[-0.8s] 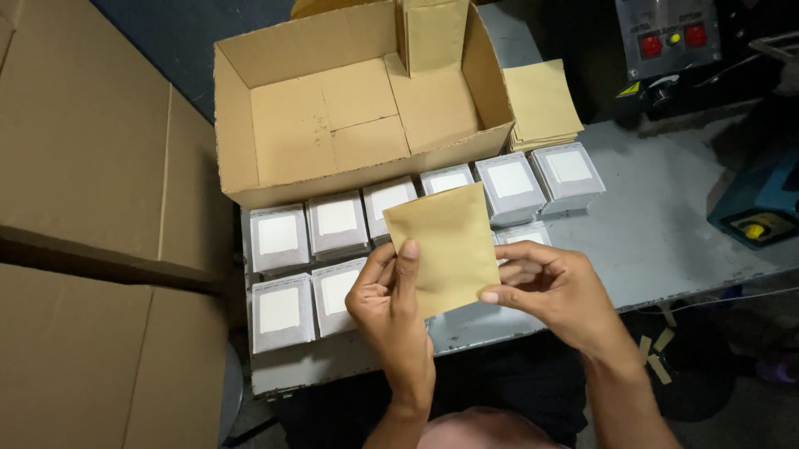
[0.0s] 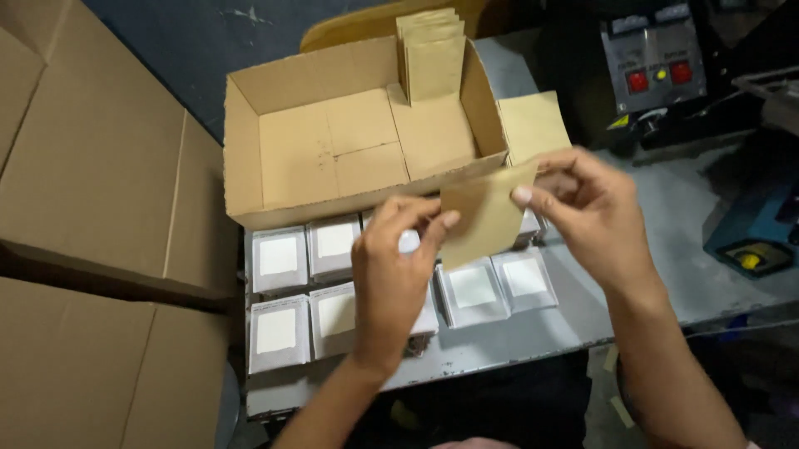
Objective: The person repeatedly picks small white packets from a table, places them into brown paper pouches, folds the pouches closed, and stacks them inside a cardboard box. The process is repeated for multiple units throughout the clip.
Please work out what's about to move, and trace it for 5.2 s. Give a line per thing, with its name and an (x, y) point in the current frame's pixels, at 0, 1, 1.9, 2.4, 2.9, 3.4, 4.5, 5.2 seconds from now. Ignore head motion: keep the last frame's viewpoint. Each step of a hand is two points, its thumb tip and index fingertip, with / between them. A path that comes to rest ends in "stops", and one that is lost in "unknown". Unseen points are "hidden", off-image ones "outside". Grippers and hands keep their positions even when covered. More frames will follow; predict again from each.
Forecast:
brown paper pouch: (484, 215) (434, 76) stops
brown paper pouch: (532, 126) (532, 126) (532, 126) (532, 126) (531, 133) (508, 221) (420, 288) (426, 285)
left hand: (454, 217)/(446, 209) (408, 65)/(407, 61) (401, 65)/(402, 53) (410, 89)/(405, 76) (372, 184)/(363, 164) (455, 280)/(430, 228) (384, 294)/(372, 322) (361, 293)/(369, 274)
right hand: (515, 198)/(524, 173) (478, 51)/(469, 42) (462, 47)/(468, 35) (516, 84)/(521, 69) (535, 165)/(565, 120) (491, 249)/(494, 217) (485, 291)/(481, 267) (477, 287)/(497, 291)

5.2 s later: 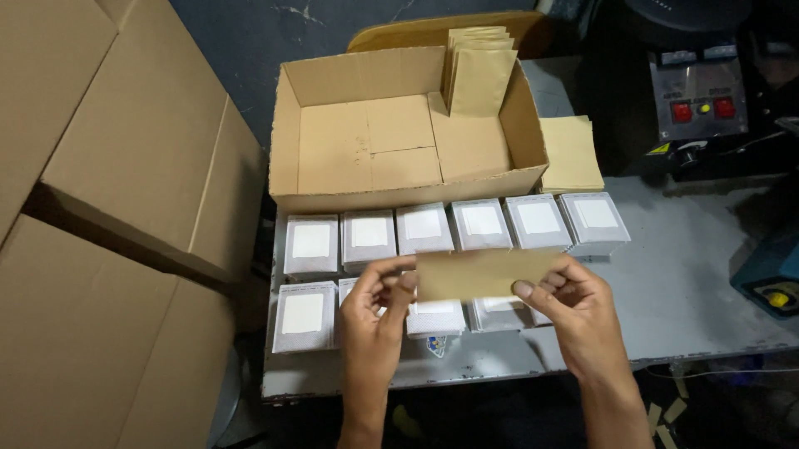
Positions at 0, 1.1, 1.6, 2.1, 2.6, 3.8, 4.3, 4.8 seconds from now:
brown paper pouch: (484, 273) (472, 293) (496, 273) (526, 342) (477, 276) (468, 303) (470, 301) (481, 286)
left hand: (411, 277)/(414, 263) (442, 305)/(412, 265) (471, 316)/(461, 316) (458, 309)/(468, 281) (429, 296)/(398, 259) (421, 304)/(418, 301) (423, 303)/(420, 300) (435, 308)/(433, 293)
right hand: (520, 287)/(540, 292) (510, 293)/(522, 243) (505, 311)/(498, 274) (532, 318)/(526, 328) (521, 290)/(522, 275) (505, 312)/(530, 295) (504, 312)/(522, 293) (514, 294)/(524, 290)

